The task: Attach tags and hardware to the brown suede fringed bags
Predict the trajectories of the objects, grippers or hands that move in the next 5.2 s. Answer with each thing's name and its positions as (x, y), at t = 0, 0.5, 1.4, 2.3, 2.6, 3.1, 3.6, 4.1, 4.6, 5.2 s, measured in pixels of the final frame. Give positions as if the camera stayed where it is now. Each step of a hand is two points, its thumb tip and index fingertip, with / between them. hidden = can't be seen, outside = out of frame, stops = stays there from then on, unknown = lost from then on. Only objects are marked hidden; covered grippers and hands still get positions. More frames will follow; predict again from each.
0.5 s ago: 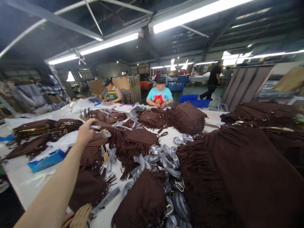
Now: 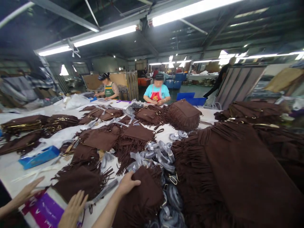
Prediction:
brown suede fringed bag: (141, 196) (140, 203) outside outside outside outside stops
left hand: (139, 185)/(138, 181) (180, 225)/outside outside outside outside outside outside outside outside outside

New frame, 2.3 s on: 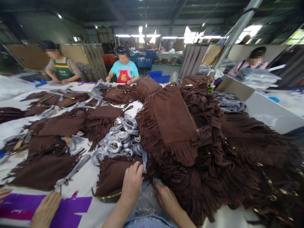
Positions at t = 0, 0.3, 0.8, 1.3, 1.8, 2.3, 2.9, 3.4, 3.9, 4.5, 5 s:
white tag string: hidden hidden hidden hidden hidden (160, 198) (171, 195) (162, 187) (157, 186) (153, 189) (146, 185)
left hand: (141, 176)/(144, 169) (150, 186)/(148, 186) (149, 192)/(149, 191) (149, 194)/(147, 195) (150, 193)/(147, 195) (149, 193)/(148, 195) (139, 195)/(144, 197) (143, 197)/(152, 197) (154, 184)/(153, 192) (145, 189)/(146, 184) (143, 189)/(150, 185)
right hand: (161, 193)/(151, 188) (159, 192)/(151, 184) (155, 190)/(152, 191) (153, 195)/(148, 196) (155, 196)/(152, 198) (160, 191)/(160, 199) (172, 189)/(172, 197) (165, 186)/(162, 191) (159, 188)/(157, 187) (156, 190)/(158, 196) (149, 187)/(149, 193)

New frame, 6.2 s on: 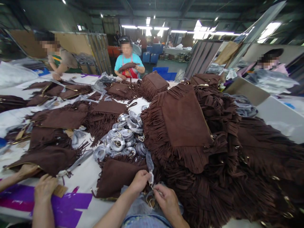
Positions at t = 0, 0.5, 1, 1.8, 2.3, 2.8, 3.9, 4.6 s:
brown suede fringed bag: (120, 177) (120, 176) (120, 176) (117, 179) (116, 183) (119, 184) (117, 184) (117, 184)
white tag string: (152, 185) (152, 182) (151, 179) (149, 178) (154, 178) (153, 179) (154, 187) (144, 175)
left hand: (153, 174)/(150, 180) (152, 173)/(150, 178) (151, 180)/(150, 179) (146, 179)/(148, 169) (152, 188)/(151, 187) (152, 184)/(151, 187) (158, 202)/(163, 185) (140, 167)/(140, 167)
right hand: (155, 190)/(152, 194) (155, 187)/(153, 194) (154, 185)/(153, 192) (153, 186)/(150, 185) (153, 179)/(151, 185) (155, 179)/(156, 189) (156, 187)/(155, 185) (158, 191)/(152, 174)

